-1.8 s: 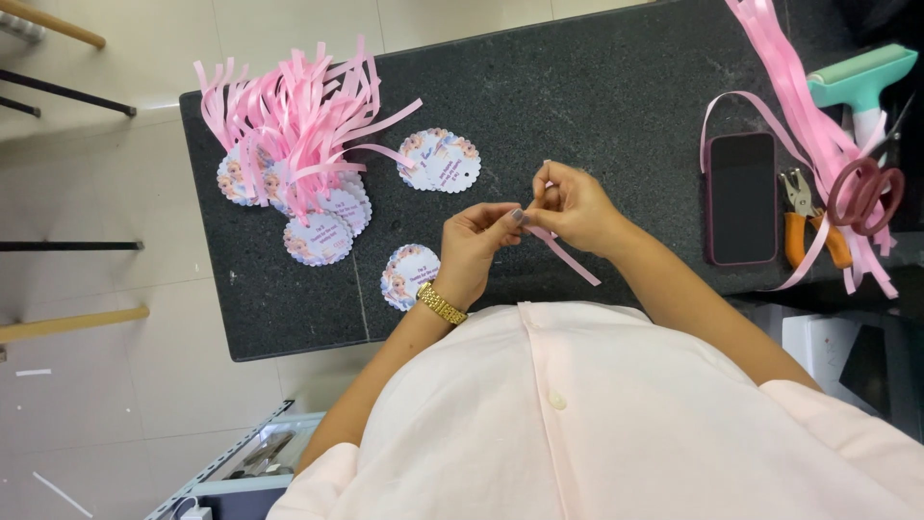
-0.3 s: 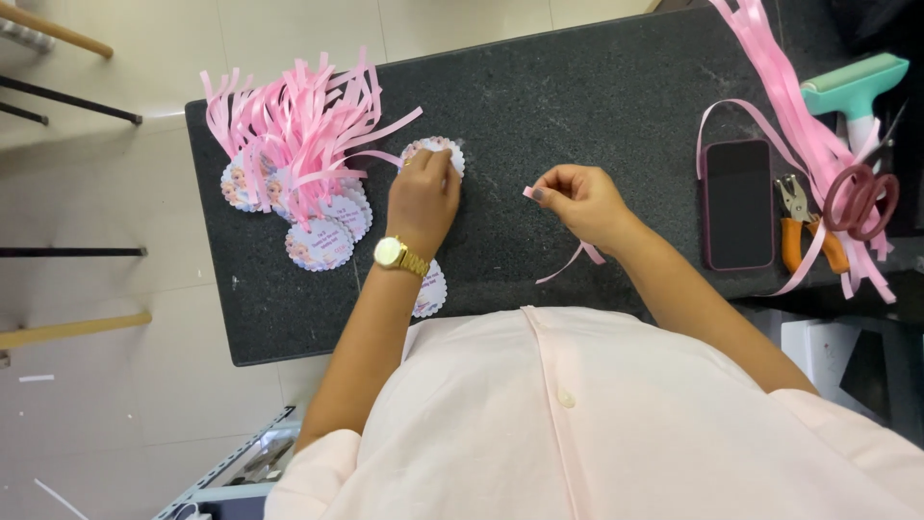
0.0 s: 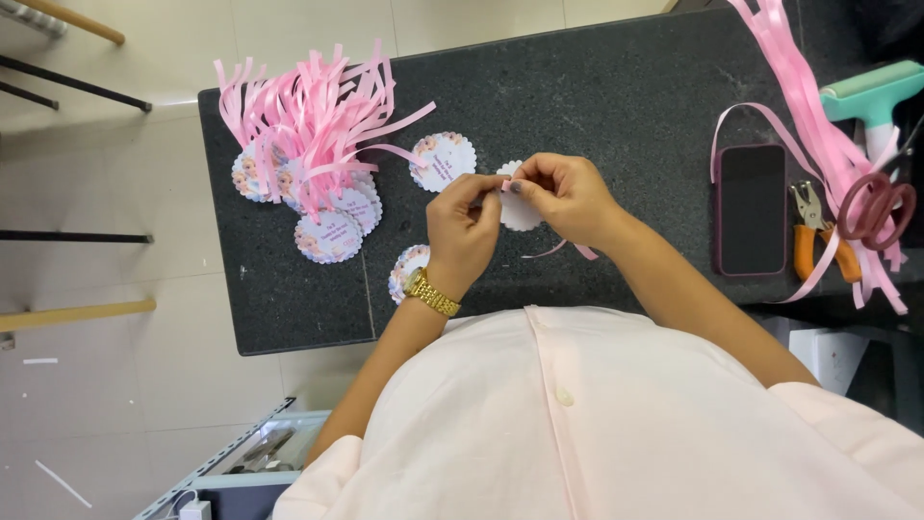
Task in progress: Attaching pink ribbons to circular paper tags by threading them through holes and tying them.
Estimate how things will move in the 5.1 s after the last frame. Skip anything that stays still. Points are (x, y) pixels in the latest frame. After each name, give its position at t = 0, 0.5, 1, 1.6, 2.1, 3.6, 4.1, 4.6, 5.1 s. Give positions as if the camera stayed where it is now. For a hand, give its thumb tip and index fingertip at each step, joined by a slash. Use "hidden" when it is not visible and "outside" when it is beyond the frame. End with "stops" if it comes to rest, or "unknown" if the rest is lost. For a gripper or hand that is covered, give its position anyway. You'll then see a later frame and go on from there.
round scalloped paper tag: (517, 199) (519, 205) (529, 187) (529, 205) (514, 170) (501, 163) (512, 216) (503, 193) (518, 206)
pink satin ribbon: (563, 238) (521, 189) (525, 189) (526, 201) (552, 251) (548, 261) (573, 248) (561, 252) (589, 242)
left hand: (491, 189)/(505, 182) (501, 185)/(510, 185) (508, 194)/(509, 165) (516, 199)/(516, 176) (513, 196)/(532, 174) (506, 189)/(504, 188) (522, 203)/(518, 188) (523, 195)/(524, 174) (527, 191)/(546, 187)
right hand: (517, 183)/(512, 188) (516, 190)/(512, 187) (521, 188)/(521, 192) (526, 190)/(521, 197) (529, 184)/(523, 202) (524, 178)/(526, 208) (531, 191)/(527, 208) (531, 187)/(518, 197) (535, 196)/(540, 173)

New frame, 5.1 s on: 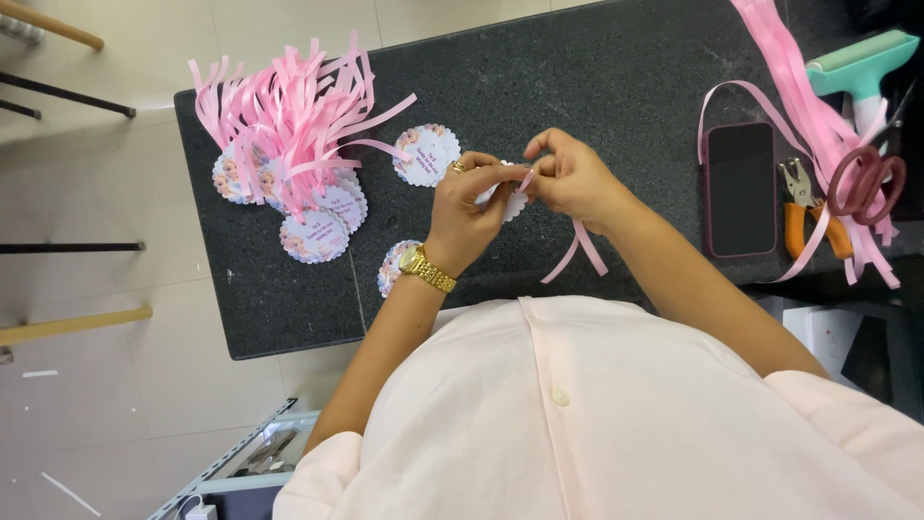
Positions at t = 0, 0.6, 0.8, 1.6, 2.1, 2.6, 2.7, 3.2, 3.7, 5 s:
round scalloped paper tag: (502, 195) (503, 210) (501, 209) (504, 214) (498, 203) (501, 204) (497, 208) (505, 211) (496, 210) (481, 169)
pink satin ribbon: (576, 228) (546, 171) (541, 167) (520, 155) (511, 141) (500, 164) (502, 173) (512, 175) (517, 172) (527, 214)
left hand: (510, 179)/(529, 173) (517, 184)/(517, 161) (518, 181)/(515, 158) (516, 187)/(504, 139) (506, 185)/(503, 129) (507, 182)/(500, 137) (505, 181)/(500, 138) (517, 195)/(493, 135) (510, 195)/(502, 173) (506, 183)/(507, 193)
right hand: (520, 184)/(524, 160) (535, 184)/(525, 169) (529, 182)/(524, 164) (512, 169)/(535, 149) (515, 178)/(518, 180) (516, 175)/(511, 187) (514, 176)/(517, 165) (523, 166)/(520, 171) (529, 168)/(513, 136) (506, 183)/(521, 188)

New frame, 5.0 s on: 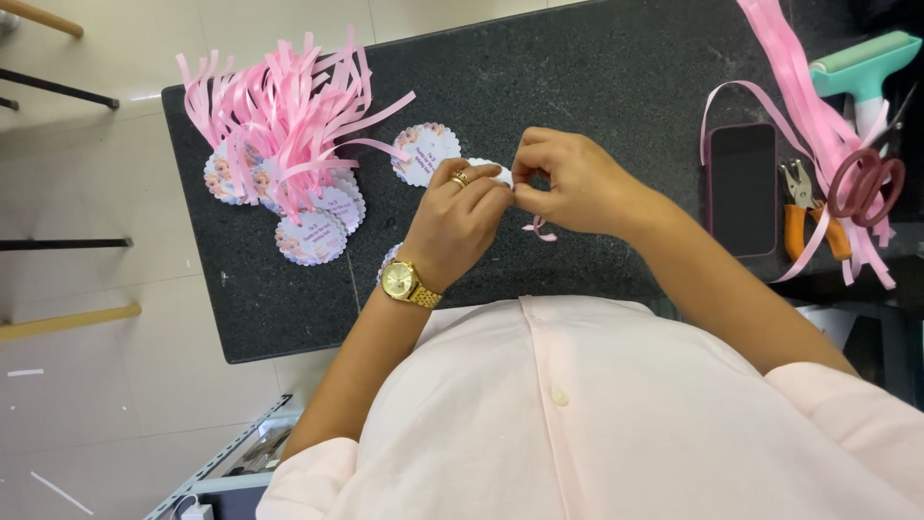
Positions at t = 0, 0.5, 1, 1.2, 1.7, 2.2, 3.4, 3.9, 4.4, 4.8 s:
round scalloped paper tag: (488, 176) (485, 196) (481, 196) (486, 193) (503, 205) (499, 221) (322, 245) stops
pink satin ribbon: (536, 222) (516, 192) (526, 187) (538, 178) (538, 150) (542, 154) (256, 206) stops
pink satin ribbon: (739, 81) (739, 81) (739, 81) (739, 81) (739, 81) (739, 81) (661, 104) (605, 62) (588, 43) (578, 56)
left hand: (511, 188)/(512, 198) (496, 181)/(497, 188) (488, 183)/(493, 190) (499, 187)/(502, 192) (513, 194)/(507, 170) (507, 216)/(506, 188) (518, 185)/(484, 121) (545, 68)/(582, 61) (574, 82)/(589, 98) (570, 101)/(602, 88)
right hand: (510, 188)/(526, 192) (544, 159)/(531, 170) (546, 194)/(541, 211) (570, 168)/(564, 193) (556, 113)/(551, 134) (551, 113)/(560, 122) (670, 97)/(673, 97) (617, 37)/(609, 80) (612, 13)/(576, 46) (588, 41)/(568, 48)

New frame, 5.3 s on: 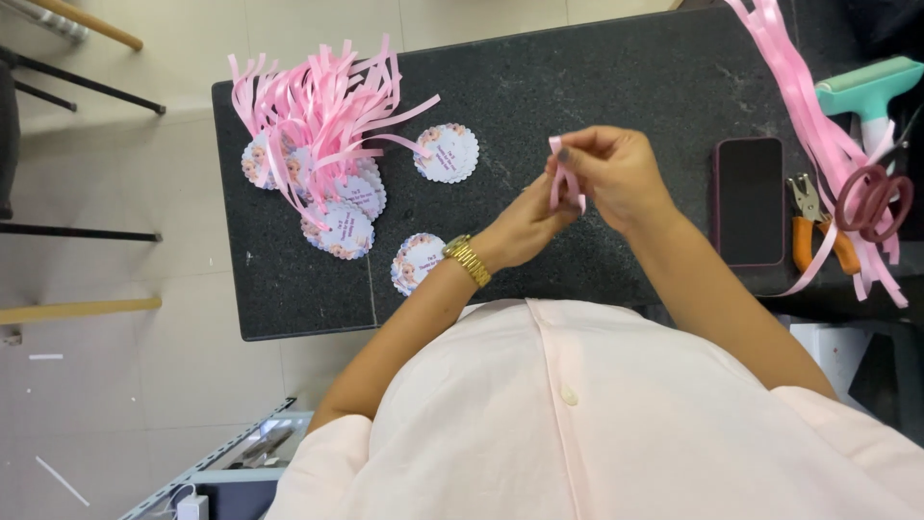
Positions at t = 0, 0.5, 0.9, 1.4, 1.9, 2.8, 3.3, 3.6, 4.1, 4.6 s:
pink satin ribbon: (559, 162) (556, 179) (554, 179) (553, 190) (551, 203) (540, 176) (554, 179) (558, 180) (540, 211) (521, 203)
round scalloped paper tag: (446, 152) (450, 152) (451, 151) (448, 125) (509, 164) (529, 160) (527, 190) (531, 191) (525, 195) (512, 187)
left hand: (579, 206)/(589, 184) (456, 184)/(440, 136) (459, 178)/(440, 133) (432, 140)/(443, 113) (521, 150)/(523, 155) (534, 177)/(535, 155) (527, 180)/(530, 160) (526, 179)/(535, 155) (512, 181)/(513, 143) (495, 164)/(501, 146)
right hand: (551, 150)/(553, 139) (553, 169)/(552, 159) (550, 163)/(549, 160) (540, 173)/(539, 171) (523, 167)/(522, 158) (532, 156)/(534, 163) (534, 179)/(536, 181) (536, 179)/(537, 181) (533, 178)/(522, 173) (519, 189)/(523, 166)

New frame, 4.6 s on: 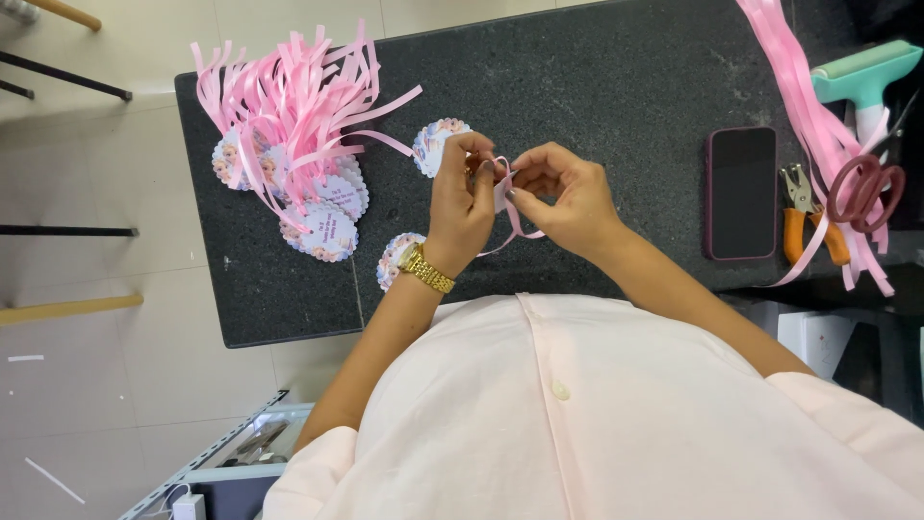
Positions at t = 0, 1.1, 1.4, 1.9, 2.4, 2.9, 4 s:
pink satin ribbon: (511, 207) (514, 208) (507, 188) (533, 179) (510, 160) (514, 175) (509, 171)
round scalloped paper tag: (501, 194) (497, 203) (496, 202) (514, 197) (532, 195) (525, 211) (524, 208)
left hand: (482, 164)/(489, 147) (500, 173)/(492, 156) (494, 175)/(484, 157) (529, 192)/(550, 164) (505, 168)/(518, 134) (510, 184)/(507, 156) (504, 188)/(503, 177)
right hand: (508, 191)/(512, 167) (505, 201)/(511, 180) (505, 199)/(508, 169) (538, 193)/(526, 185) (539, 155)/(526, 156) (527, 170)/(521, 164) (518, 181)/(511, 187)

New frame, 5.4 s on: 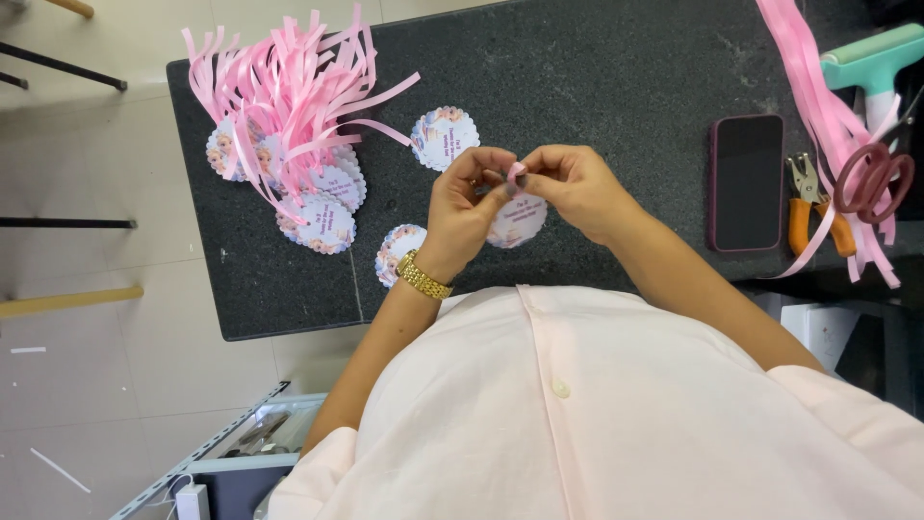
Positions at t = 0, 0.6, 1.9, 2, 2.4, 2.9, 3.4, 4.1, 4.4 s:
pink satin ribbon: (517, 173) (525, 171) (524, 203) (523, 205) (508, 195) (508, 182) (524, 152) (503, 175) (498, 180)
round scalloped paper tag: (515, 217) (493, 213) (489, 167) (491, 177) (493, 182) (479, 171) (481, 184) (478, 195) (478, 198)
left hand: (522, 182)/(516, 157) (497, 195)/(496, 174) (500, 180)/(506, 183) (493, 177)/(497, 186) (485, 175)/(493, 186) (475, 168)/(487, 168) (491, 177)/(487, 164) (490, 184)/(489, 157) (485, 184)/(492, 158)
right hand: (510, 183)/(504, 182) (547, 138)/(548, 169) (501, 178)/(513, 179) (506, 178)/(518, 183) (505, 166)/(504, 171) (506, 187)/(507, 176) (553, 137)/(544, 144) (506, 167)/(495, 163) (507, 176)/(505, 173)

